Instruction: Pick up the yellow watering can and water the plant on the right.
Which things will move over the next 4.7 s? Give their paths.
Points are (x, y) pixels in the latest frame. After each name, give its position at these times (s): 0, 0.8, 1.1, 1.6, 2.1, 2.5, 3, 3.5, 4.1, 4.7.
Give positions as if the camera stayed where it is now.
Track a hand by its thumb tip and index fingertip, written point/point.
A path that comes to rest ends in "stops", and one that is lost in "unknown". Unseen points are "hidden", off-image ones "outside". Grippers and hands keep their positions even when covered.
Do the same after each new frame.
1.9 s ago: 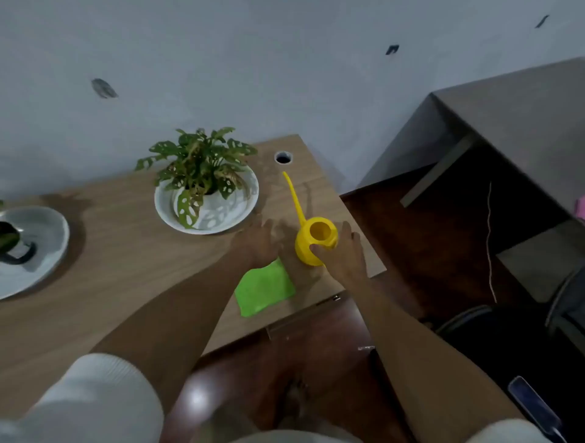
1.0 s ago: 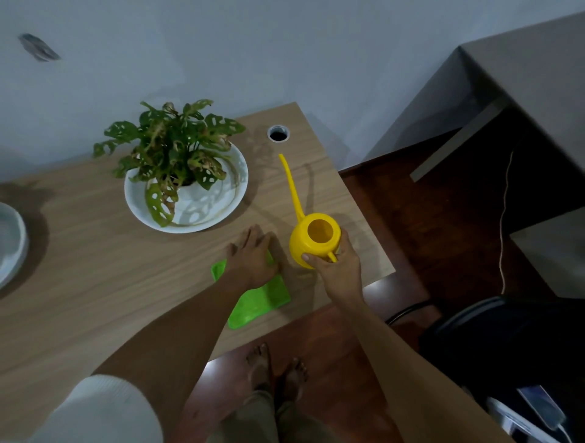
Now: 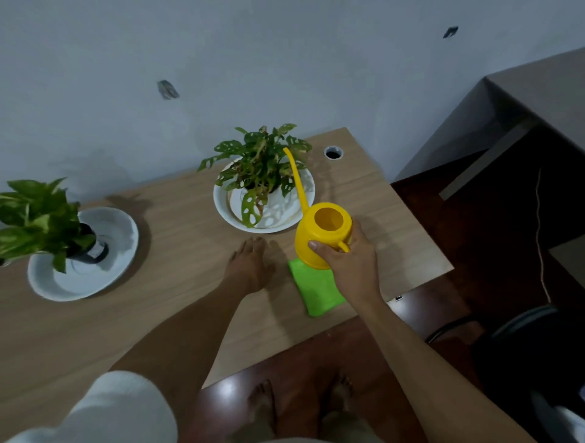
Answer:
yellow watering can: (322, 233) (275, 214) (273, 215) (283, 219) (278, 208) (270, 214) (278, 216) (285, 221) (270, 218) (288, 219)
left hand: (275, 265)/(260, 239) (257, 269)/(250, 245) stops
right hand: (312, 244)/(332, 221) (260, 207)/(291, 203) (255, 207)/(289, 203) (265, 208)/(300, 206) (258, 195)/(294, 195) (250, 201)/(285, 199) (258, 204)/(292, 202) (266, 212)/(299, 213) (252, 206)/(283, 205) (270, 205)/(304, 207)

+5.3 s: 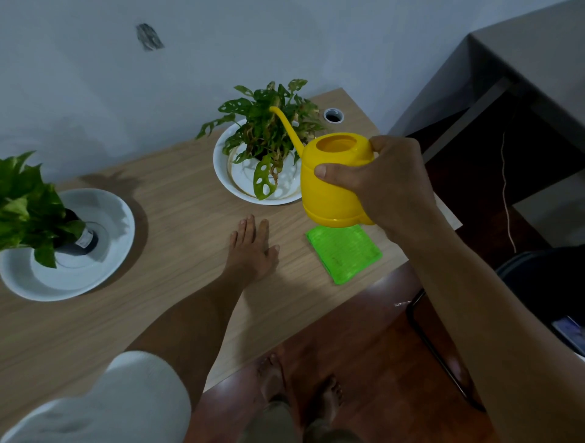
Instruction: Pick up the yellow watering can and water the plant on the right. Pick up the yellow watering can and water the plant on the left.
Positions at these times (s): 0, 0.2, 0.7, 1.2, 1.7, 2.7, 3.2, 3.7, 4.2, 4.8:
yellow watering can: (335, 176) (335, 183) (350, 174) (337, 176) (355, 168) (353, 169) (338, 155) (346, 179) (328, 195) (114, 265)
left hand: (276, 244)/(263, 218) (276, 244)/(263, 219) (276, 244)/(263, 219) (276, 244)/(263, 219) (276, 244)/(263, 219) (276, 244)/(262, 218) (275, 245)/(262, 219) (273, 249)/(261, 222) (242, 267)/(225, 241) (130, 327)/(106, 302)
right hand: (315, 162)/(350, 160) (314, 172)/(347, 160) (330, 160)/(361, 163) (317, 163)/(353, 156) (333, 155)/(364, 153) (331, 157)/(366, 156) (318, 142)/(355, 139) (325, 166)/(359, 164) (315, 192)/(337, 169) (93, 276)/(125, 237)

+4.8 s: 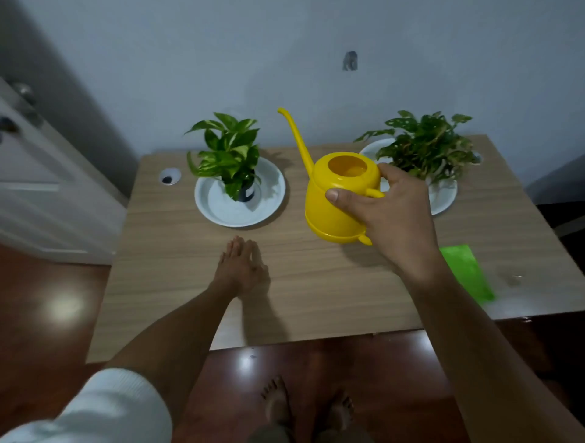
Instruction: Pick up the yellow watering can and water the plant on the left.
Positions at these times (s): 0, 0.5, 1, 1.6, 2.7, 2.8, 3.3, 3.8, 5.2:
yellow watering can: (340, 194) (279, 189) (272, 189) (277, 190) (275, 196) (276, 195) (270, 189) (284, 198) (275, 195)
left hand: (261, 265)/(249, 240) (244, 266)/(227, 243) stops
right hand: (331, 195)/(350, 179) (259, 184)/(285, 162) (249, 185)/(277, 167) (252, 184)/(285, 169) (250, 190)/(285, 177) (251, 190)/(285, 176) (245, 182)/(280, 169) (257, 193)/(294, 177) (250, 191)/(285, 173)

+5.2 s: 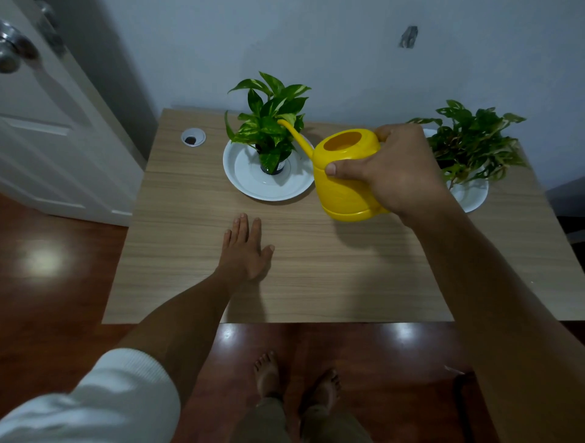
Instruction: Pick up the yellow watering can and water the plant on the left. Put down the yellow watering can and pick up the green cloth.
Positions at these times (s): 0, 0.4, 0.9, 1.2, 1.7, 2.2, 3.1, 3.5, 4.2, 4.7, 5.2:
yellow watering can: (346, 173) (353, 169) (348, 174) (356, 171) (345, 153) (353, 174) (357, 179) (391, 187) (578, 242) (584, 257) (556, 265)
left hand: (271, 243)/(255, 217) (271, 243)/(254, 217) (271, 243)/(254, 217) (271, 243)/(255, 217) (271, 243)/(255, 217) (271, 243)/(255, 218) (280, 245)/(265, 220) (318, 242)/(303, 213) (480, 266)/(463, 233) (506, 262)/(496, 232) (498, 257)/(490, 231)
right hand: (324, 164)/(357, 150) (327, 161)/(365, 152) (323, 166)/(358, 152) (331, 163)/(369, 153) (318, 143)/(360, 130) (331, 169)/(364, 153) (349, 174)/(373, 154) (407, 199)/(421, 173) outside outside (576, 275)/outside

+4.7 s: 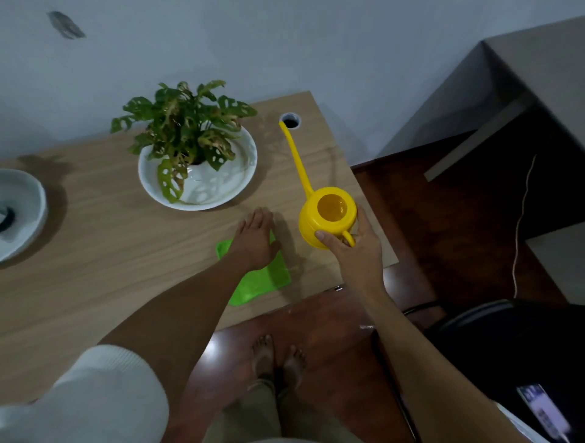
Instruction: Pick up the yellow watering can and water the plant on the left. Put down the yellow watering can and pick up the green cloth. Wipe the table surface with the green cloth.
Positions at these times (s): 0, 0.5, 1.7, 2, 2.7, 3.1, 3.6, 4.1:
yellow watering can: (326, 216) (324, 227) stops
green cloth: (259, 277) (259, 277) (253, 264) (240, 258) (88, 256) (100, 255) (134, 246) (129, 228)
left hand: (279, 241)/(268, 209) (279, 235)/(271, 208) (227, 255)/(225, 242) (214, 254)/(208, 252) (53, 233)/(60, 242) (72, 233)/(74, 241) (77, 267)/(64, 242) (78, 267)/(63, 241)
right hand: (317, 231)/(339, 205) (316, 240)/(336, 217) (266, 245)/(269, 246) (254, 234)/(255, 235) (115, 215)/(117, 219) (125, 222)/(135, 221) (108, 248)/(144, 228) (115, 246)/(122, 219)

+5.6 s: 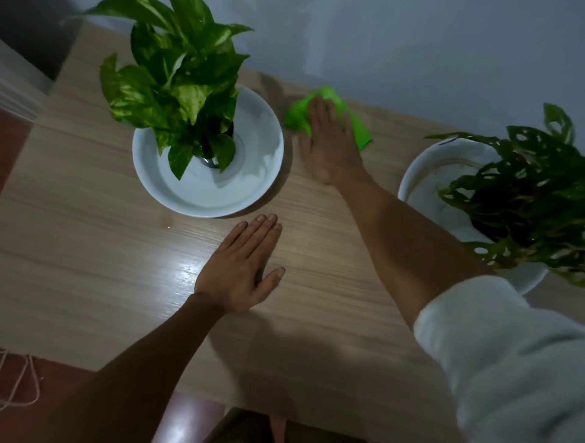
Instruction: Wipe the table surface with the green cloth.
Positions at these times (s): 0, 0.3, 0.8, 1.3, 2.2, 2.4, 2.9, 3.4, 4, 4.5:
green cloth: (327, 121) (327, 116) (319, 155) (310, 200) (127, 191) (146, 215) (120, 127) (102, 169) (97, 190) (68, 189)
left hand: (278, 266)/(274, 223) (279, 266)/(273, 223) (279, 267)/(275, 224) (166, 265)/(130, 219) (112, 257)/(80, 209) (101, 261)/(73, 212) (54, 231)/(28, 192) (38, 230)/(31, 193) (36, 229)/(30, 194) (28, 235)/(7, 204)
right hand: (306, 136)/(318, 107) (307, 125)/(314, 95) (291, 172)/(294, 143) (279, 211)/(292, 178) (109, 215)/(116, 181) (128, 239)/(134, 204) (95, 131)/(127, 106) (78, 184)/(95, 153) (79, 213)/(82, 178) (47, 214)/(44, 182)

